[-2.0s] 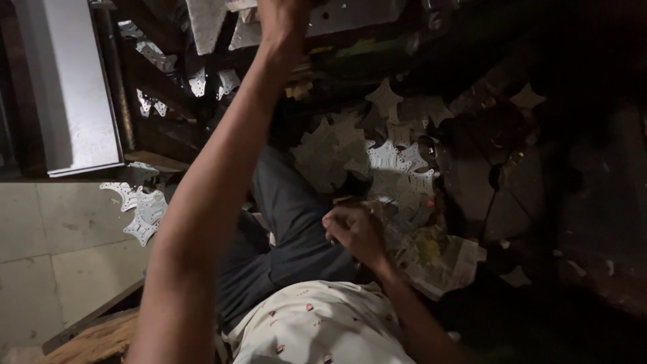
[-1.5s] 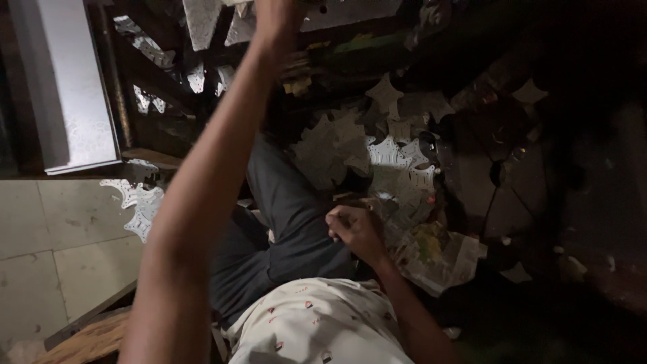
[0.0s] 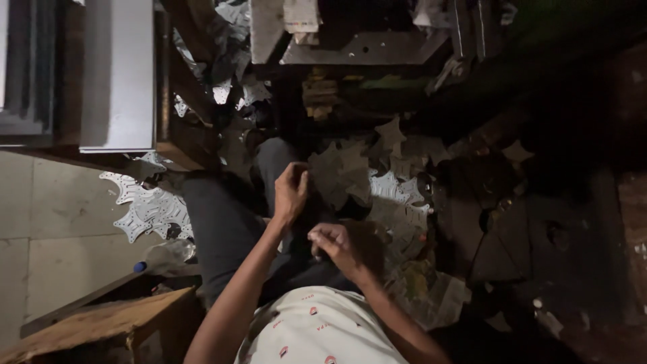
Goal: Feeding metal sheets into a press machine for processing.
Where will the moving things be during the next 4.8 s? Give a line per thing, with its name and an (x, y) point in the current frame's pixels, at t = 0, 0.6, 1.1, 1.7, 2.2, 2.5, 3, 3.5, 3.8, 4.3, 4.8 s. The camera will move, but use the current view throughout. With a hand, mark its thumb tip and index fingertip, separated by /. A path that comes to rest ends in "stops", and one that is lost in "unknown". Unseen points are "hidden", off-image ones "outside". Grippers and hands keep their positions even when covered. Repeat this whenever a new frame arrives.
long grey metal sheet: (119, 40) (119, 40) (119, 40) (119, 40) (119, 40) (119, 40) (119, 40) (119, 40) (119, 58) (126, 65) (121, 68)
left hand: (305, 170)/(304, 165) (248, 179)/(247, 175) (262, 184)/(260, 180) (261, 186)/(259, 182) (260, 183)/(254, 178) (199, 141)/(183, 136) (168, 136)/(108, 117) (149, 138)/(125, 124) (139, 140)/(92, 126) (156, 146)/(100, 137) (154, 145)/(94, 128)
right hand: (312, 237)/(309, 242) (305, 233)/(302, 238) (302, 232)/(299, 236) (300, 234)/(299, 238) (303, 231)/(302, 233) stops

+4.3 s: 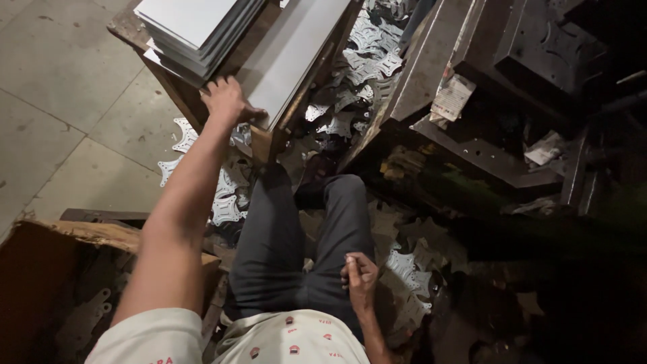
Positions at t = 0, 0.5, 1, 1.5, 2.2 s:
long grey metal sheet: (297, 48) (292, 48) (298, 45) (292, 50) (291, 62)
left hand: (265, 116)/(228, 82) (265, 114)/(230, 73) (264, 100)/(247, 75) (261, 104)/(245, 76) (241, 141)/(215, 101)

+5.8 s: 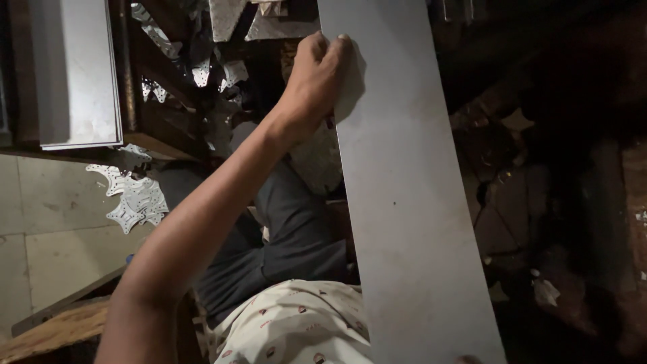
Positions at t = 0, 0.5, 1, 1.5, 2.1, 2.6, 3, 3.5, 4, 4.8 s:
long grey metal sheet: (389, 116) (390, 120) (395, 102) (378, 67) (377, 63) (372, 66) (376, 63) (387, 66) (358, 56) (379, 42)
left hand: (343, 34)/(348, 51) (344, 35)/(349, 60) (341, 72)/(345, 76) (336, 22)/(342, 42) (333, 18)/(342, 46) (343, 89)/(345, 111) (334, 27)/(342, 47) (326, 25)/(332, 38) (337, 113)/(343, 119) (336, 14)/(347, 42)

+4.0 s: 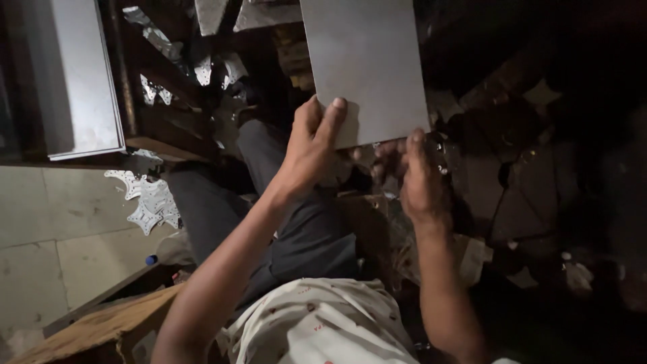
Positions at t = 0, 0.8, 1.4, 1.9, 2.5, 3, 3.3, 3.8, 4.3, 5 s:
long grey metal sheet: (362, 30) (383, 13) hidden hidden hidden hidden hidden hidden hidden hidden
left hand: (342, 94)/(349, 101) outside/(349, 15) outside outside outside (300, 78)/(309, 84) (292, 140)/(292, 140) (290, 144)/(291, 141) (289, 145)/(292, 142) (297, 155)/(293, 152)
right hand: (424, 132)/(383, 151) (371, 184)/(355, 197) (351, 202)/(345, 206) (356, 204)/(349, 207) (346, 203)/(341, 214) (325, 208)/(321, 218) (311, 207)/(306, 215) stops

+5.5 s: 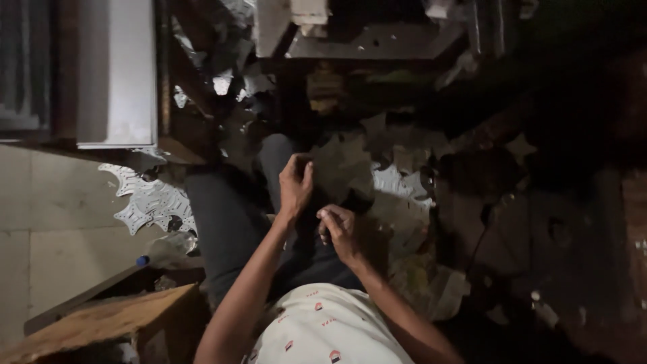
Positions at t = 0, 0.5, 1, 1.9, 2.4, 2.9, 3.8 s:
long grey metal sheet: (118, 42) (118, 42) (111, 61) (120, 57) hidden hidden (143, 98)
left hand: (308, 160)/(306, 156) (148, 107)/(104, 95) (152, 141)/(88, 122) (158, 146)/(87, 120) unknown
right hand: (323, 211)/(319, 219) (322, 208)/(317, 216) (324, 206)/(319, 215) (328, 214)/(324, 222) (325, 216)/(322, 223) (324, 212)/(320, 218) (301, 226)/(295, 226)

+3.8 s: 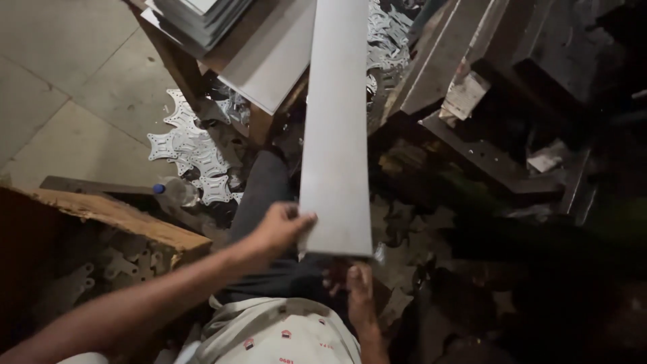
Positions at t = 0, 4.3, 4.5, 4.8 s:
long grey metal sheet: (338, 101) (510, 269) (522, 262) (529, 244)
left hand: (314, 215)/(314, 224) (527, 210)/(509, 219) (515, 223)/(489, 219) (522, 214)/(501, 219)

